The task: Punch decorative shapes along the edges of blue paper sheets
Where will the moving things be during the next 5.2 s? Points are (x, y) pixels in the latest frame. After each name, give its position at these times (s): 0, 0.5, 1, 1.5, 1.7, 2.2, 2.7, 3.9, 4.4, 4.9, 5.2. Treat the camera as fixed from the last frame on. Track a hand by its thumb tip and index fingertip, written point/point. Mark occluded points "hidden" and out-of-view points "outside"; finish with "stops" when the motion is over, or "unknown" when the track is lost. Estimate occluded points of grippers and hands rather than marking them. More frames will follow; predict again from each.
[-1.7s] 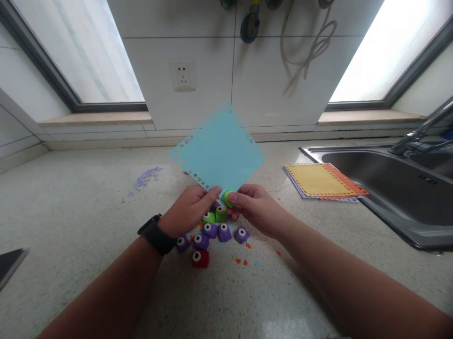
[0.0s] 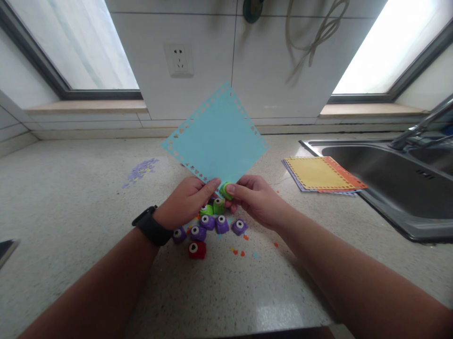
light blue paper sheet with punched edges: (217, 140) (217, 140) (217, 141) (213, 137) (207, 138) (208, 139) (212, 146) (194, 134) (164, 129) (169, 129) (177, 129)
green craft punch: (226, 190) (226, 190) (227, 191) (228, 188) (239, 176) (242, 187) (234, 195) (237, 199) stops
red craft punch: (197, 250) (197, 250) (197, 250) (197, 250) (197, 250) (197, 250) (197, 250) (197, 250) (197, 250) (196, 248) (203, 222)
left hand: (221, 180)/(207, 205) (221, 180)/(207, 205) (221, 181)/(208, 205) (220, 179)/(205, 205) (218, 176)/(203, 202) (210, 170)/(211, 194) (207, 171)/(206, 185) (196, 161)/(197, 176) (180, 152)/(176, 167) (183, 152)/(179, 167) (188, 155)/(186, 169)
right hand: (224, 187)/(223, 196) (224, 187)/(223, 195) (223, 188)/(223, 196) (226, 185)/(226, 191) (239, 171)/(239, 181) (237, 186)/(243, 193) (237, 192)/(237, 196) (233, 187)/(230, 187) (226, 190)/(219, 181) (192, 268)/(186, 246) (202, 232)/(195, 221)

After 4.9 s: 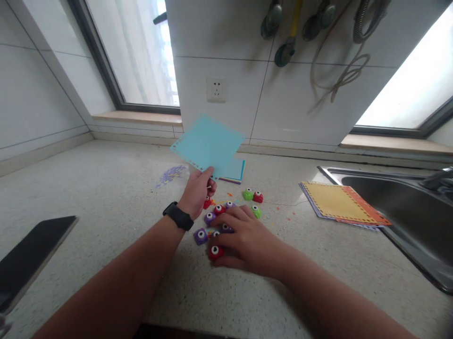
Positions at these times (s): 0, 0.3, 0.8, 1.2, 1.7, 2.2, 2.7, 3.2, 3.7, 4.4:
light blue paper sheet with punched edges: (208, 147) (214, 148) (229, 154) stops
red craft punch: (216, 252) (225, 229) (280, 175) (298, 176) (293, 181) (290, 182) (290, 182) (287, 182) (282, 182) (283, 182)
left hand: (216, 167)/(210, 178) (220, 169)/(215, 181) (234, 181)/(227, 193) (236, 187)/(228, 203) stops
right hand: (215, 267)/(210, 247) (227, 237)/(222, 226) (293, 174)/(291, 173) (299, 185)/(315, 174) (295, 189)/(306, 178) (292, 189)/(301, 179) (294, 188)/(301, 179) (291, 187)/(298, 179) (286, 186)/(290, 180) (286, 186)/(291, 181)

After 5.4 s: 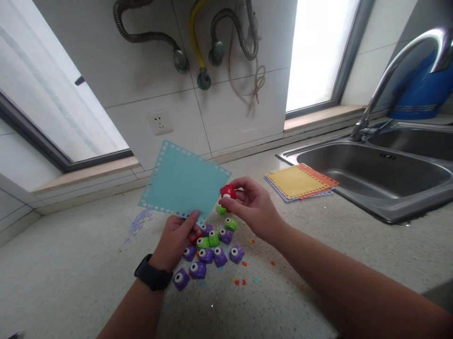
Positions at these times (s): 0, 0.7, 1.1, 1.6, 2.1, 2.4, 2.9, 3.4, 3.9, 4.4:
light blue paper sheet with punched edges: (183, 183) (194, 188) (197, 188) (198, 188) (197, 188) (196, 187) (196, 188) (195, 187) (192, 185) (188, 184)
red craft punch: (228, 192) (218, 208) (213, 218) (212, 221) (211, 221) (211, 222) (212, 222) (213, 224) (217, 218) (223, 211)
left hand: (197, 211)/(198, 233) (204, 214)/(201, 234) (204, 215)/(205, 228) (205, 215)/(206, 230) (204, 216)/(204, 232) (205, 217)/(204, 234) (206, 217)/(203, 236) (206, 218)/(206, 235) (204, 217)/(202, 235) (198, 210)/(199, 234)
right hand: (222, 201)/(229, 190) (213, 207)/(215, 212) (207, 216)/(209, 222) (205, 219)/(208, 226) (204, 221)/(207, 228) (204, 221)/(208, 229) (204, 221)/(209, 229) (203, 226)/(212, 232) (209, 218)/(215, 220) (217, 208)/(223, 215)

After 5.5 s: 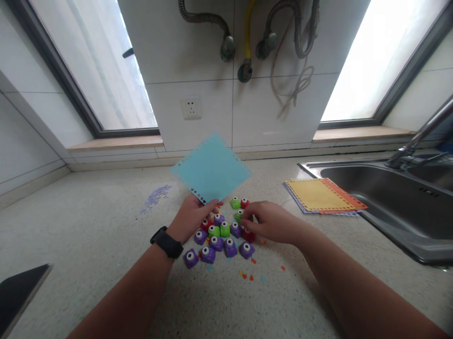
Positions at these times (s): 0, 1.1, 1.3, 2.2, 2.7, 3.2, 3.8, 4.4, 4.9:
light blue paper sheet with punched edges: (212, 169) (224, 174) (226, 173) (223, 173) (220, 177) (211, 173) (204, 172) (201, 176) (201, 177)
purple craft punch: (246, 250) (246, 250) (246, 250) (246, 250) (246, 250) (247, 250) (260, 181) (266, 181) (267, 186)
left hand: (219, 200)/(220, 205) (225, 205)/(222, 214) (225, 203)/(221, 211) (215, 197)/(210, 211) (218, 199)/(219, 206) (215, 194)/(210, 206) (212, 195)/(204, 216) (215, 198)/(207, 214) (215, 199)/(208, 214)
right hand: (245, 223)/(248, 228) (252, 188)/(257, 202) (254, 186)/(257, 200) (248, 190)/(252, 202) (245, 197)/(248, 205) (250, 261)/(245, 249) (262, 183)/(268, 181) (266, 191)/(274, 177) (268, 195)/(277, 182)

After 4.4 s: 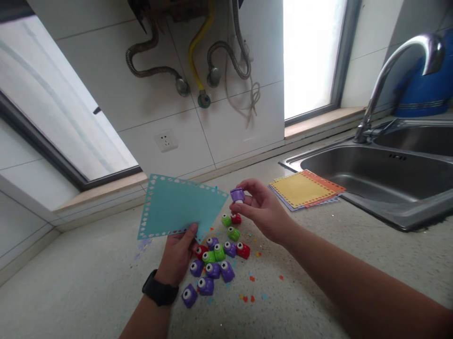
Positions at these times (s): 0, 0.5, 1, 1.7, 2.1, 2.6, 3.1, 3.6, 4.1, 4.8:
light blue paper sheet with punched edges: (180, 206) (180, 207) (183, 206) (196, 204) stops
purple craft punch: (237, 196) (238, 201) (234, 205) (223, 221) (220, 227) (219, 233) stops
left hand: (197, 224)/(194, 243) (198, 225)/(195, 242) (200, 226)/(195, 250) (205, 227)/(207, 244) (206, 228)/(205, 248) stops
right hand: (232, 208)/(240, 191) (232, 213)/(243, 196) (228, 215)/(237, 201) (217, 220)/(219, 222) (214, 227)/(220, 235) (212, 229)/(217, 238) stops

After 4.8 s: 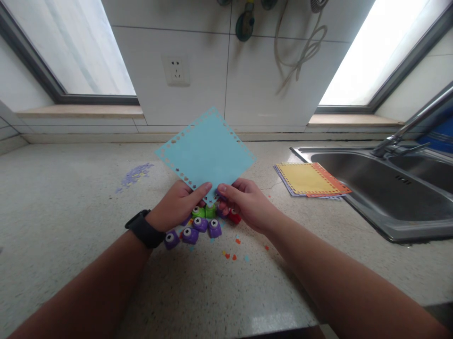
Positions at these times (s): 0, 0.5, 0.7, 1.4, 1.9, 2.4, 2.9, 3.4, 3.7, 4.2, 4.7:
light blue paper sheet with punched edges: (207, 154) (207, 154) (207, 154) (206, 156) (203, 155) (198, 154) (222, 171) (229, 193) (154, 171) (158, 179) (163, 191)
purple craft punch: (221, 191) (221, 190) (221, 191) (221, 191) (221, 191) (231, 182) (241, 193) (241, 195) (241, 197) (242, 198) hidden
left hand: (212, 184)/(204, 203) (212, 184)/(205, 202) (213, 184)/(206, 202) (213, 186)/(208, 200) (212, 186)/(209, 199) (209, 181)/(206, 195) (206, 190)/(204, 198) (196, 199)/(197, 204) (155, 193)/(169, 213) (161, 205)/(168, 225) (175, 221)/(171, 242)
right hand: (217, 185)/(219, 195) (217, 185)/(220, 195) (217, 185)/(219, 196) (217, 186)/(220, 198) (215, 188)/(216, 196) (230, 173)/(230, 186) (227, 191)/(235, 200) unknown

